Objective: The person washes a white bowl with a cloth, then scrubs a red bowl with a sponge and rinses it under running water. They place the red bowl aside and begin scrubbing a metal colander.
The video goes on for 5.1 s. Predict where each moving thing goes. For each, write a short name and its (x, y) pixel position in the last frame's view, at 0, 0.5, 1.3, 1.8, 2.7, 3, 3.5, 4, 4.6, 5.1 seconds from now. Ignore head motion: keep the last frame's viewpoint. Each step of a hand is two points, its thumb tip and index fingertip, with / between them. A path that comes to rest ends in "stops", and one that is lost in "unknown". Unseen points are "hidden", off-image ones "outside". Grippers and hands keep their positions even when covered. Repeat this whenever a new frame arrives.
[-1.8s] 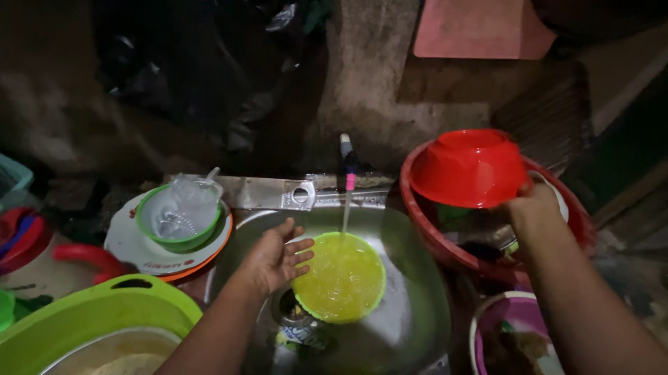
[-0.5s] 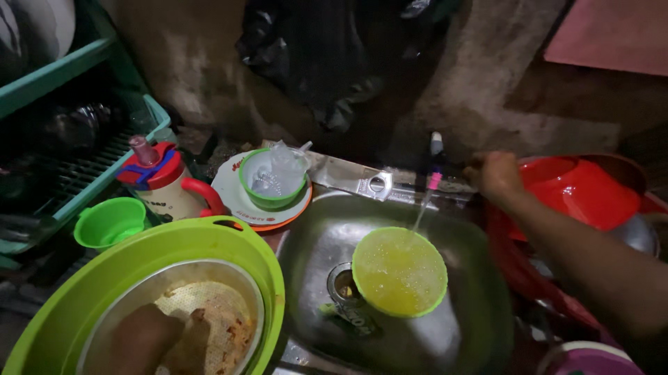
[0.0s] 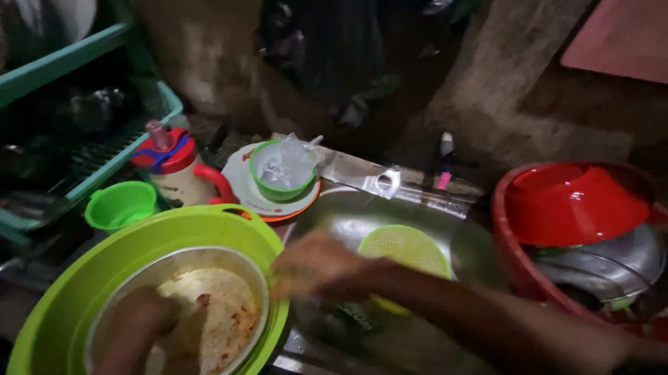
round metal colander: (183, 315) (175, 322) (149, 334) (143, 327) (280, 220) (309, 247) (340, 259) (328, 261) (338, 234) (327, 227)
left hand: (186, 307)/(169, 308) (200, 328)/(186, 323) (117, 368)/(95, 356) (86, 331)/(78, 320) (227, 212)/(224, 178) (283, 227)/(274, 195) (309, 242)/(309, 212) (303, 244)/(298, 216) (309, 224)/(305, 200) (312, 211)/(300, 189)
right hand: (302, 284)/(287, 269) outside/(217, 364) (212, 296)/(217, 267) (205, 276)/(217, 260) (345, 211)/(347, 212) (411, 248)/(409, 256) (350, 238)/(335, 244) (390, 242)/(382, 248) (323, 286)/(319, 290) (367, 290)/(354, 275)

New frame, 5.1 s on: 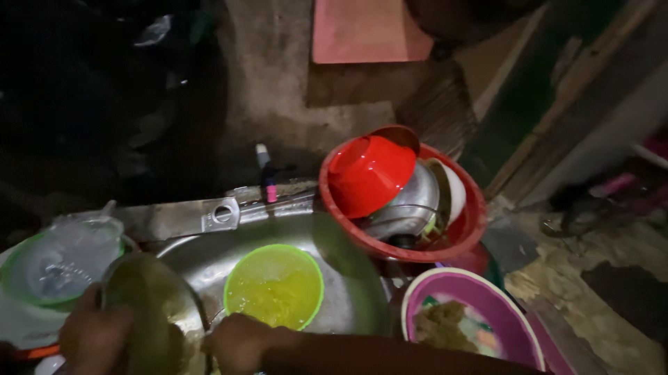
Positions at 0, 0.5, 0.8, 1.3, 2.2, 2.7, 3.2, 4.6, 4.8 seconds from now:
round metal colander: (155, 315) (160, 312) (162, 313) (163, 331) (158, 330) (140, 291) (94, 335) (94, 295) (106, 290)
green dish soap sachet: (243, 367) (243, 367) (243, 367) (243, 367) (243, 367) (243, 367) outside (225, 373) outside
left hand: (125, 306)/(98, 286) (138, 308)/(120, 289) (140, 310)/(119, 291) (130, 307)/(105, 287) (135, 321)/(122, 278) (93, 342)/(93, 269) outside outside/(40, 367) (49, 371)/(61, 354)
right hand: (227, 363)/(208, 353) (217, 368)/(205, 354) (220, 367)/(213, 352) (250, 336)/(257, 335) (214, 322)/(196, 308) (245, 350)/(244, 337) outside outside outside

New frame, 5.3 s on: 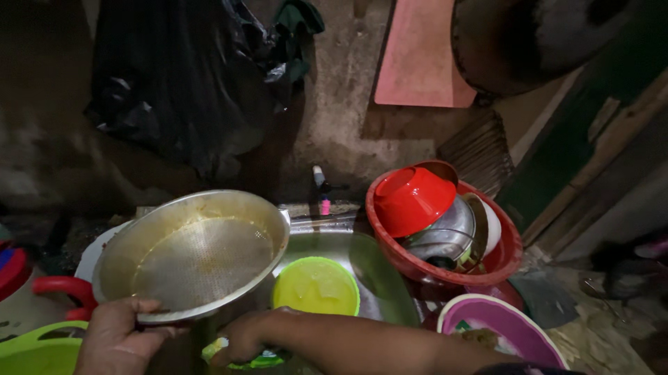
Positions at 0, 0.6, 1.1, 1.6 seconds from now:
left hand: (152, 300)/(150, 297) (146, 302)/(137, 310) (145, 298)/(136, 299) (152, 302)/(145, 303)

